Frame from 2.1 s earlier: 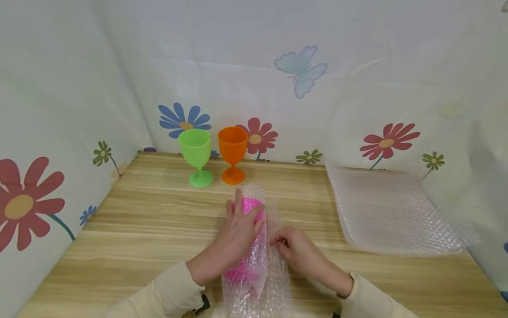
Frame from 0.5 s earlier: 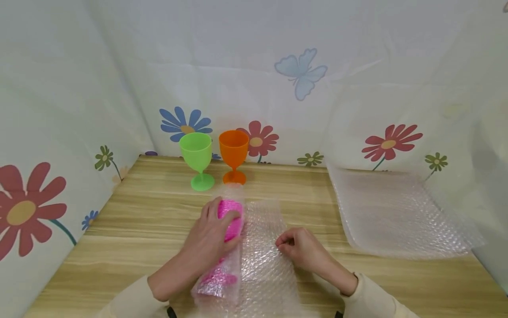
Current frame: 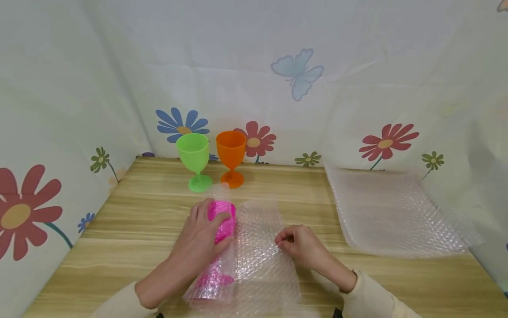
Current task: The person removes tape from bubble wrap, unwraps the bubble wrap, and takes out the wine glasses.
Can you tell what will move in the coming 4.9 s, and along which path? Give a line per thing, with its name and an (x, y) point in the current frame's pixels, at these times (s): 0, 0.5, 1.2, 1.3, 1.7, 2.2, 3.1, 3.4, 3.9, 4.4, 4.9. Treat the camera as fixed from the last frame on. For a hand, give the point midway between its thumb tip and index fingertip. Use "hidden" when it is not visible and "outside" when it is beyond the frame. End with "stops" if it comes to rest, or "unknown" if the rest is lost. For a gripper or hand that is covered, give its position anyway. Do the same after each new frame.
pink plastic wine glass: (220, 238) (216, 238) (210, 238) (209, 238) (206, 239) (202, 238) (186, 239) (186, 238) (179, 239) (172, 239) (164, 239)
clear bubble wrap sheet: (245, 254) (241, 253) (239, 251) (237, 251) (234, 250) (231, 251) (226, 254) (224, 255) (221, 257) stops
left hand: (227, 225) (223, 228) (213, 235) (209, 233) (204, 229) (204, 231) (187, 232) (185, 229) (176, 222) (175, 216) (165, 214)
right hand: (273, 242) (272, 242) (272, 243) (273, 244) (273, 246) (273, 249) (271, 259) (271, 259) (271, 260) (270, 259) (269, 256)

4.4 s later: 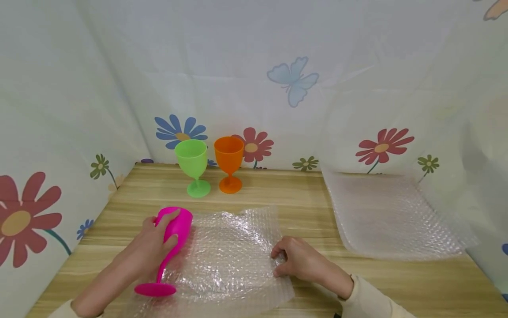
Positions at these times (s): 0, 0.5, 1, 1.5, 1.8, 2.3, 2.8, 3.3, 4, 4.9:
pink plastic wine glass: (171, 244) (163, 244) (164, 243) (161, 242) (159, 242) (150, 240) (143, 235) (139, 221) (141, 209) (151, 187)
left hand: (174, 221) (164, 219) (167, 215) (159, 215) (158, 220) (150, 220) (140, 212) (141, 198) (141, 186) (145, 170)

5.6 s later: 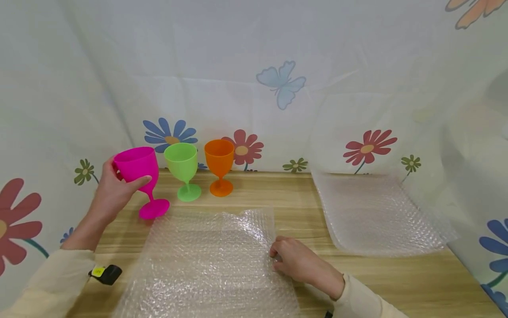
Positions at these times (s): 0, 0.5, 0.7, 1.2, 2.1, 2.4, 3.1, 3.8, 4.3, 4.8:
clear bubble wrap sheet: (210, 263) (211, 263) (211, 263) (212, 264) (246, 249) (265, 239) (336, 198) (377, 187) (385, 192) (391, 198)
right hand: (268, 259) (269, 259) (269, 259) (270, 259) (297, 224) (319, 208) (385, 176) (425, 169) unknown

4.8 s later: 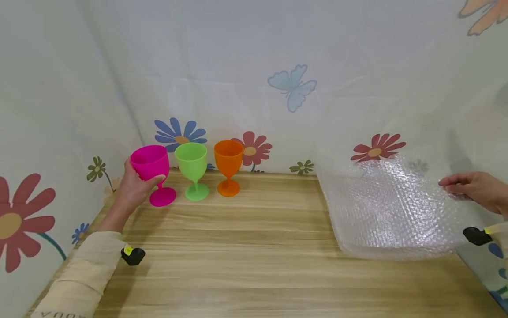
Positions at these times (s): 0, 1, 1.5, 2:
clear bubble wrap sheet: (398, 201) (389, 216) (387, 217) (385, 219)
right hand: (434, 186) (412, 197) unknown

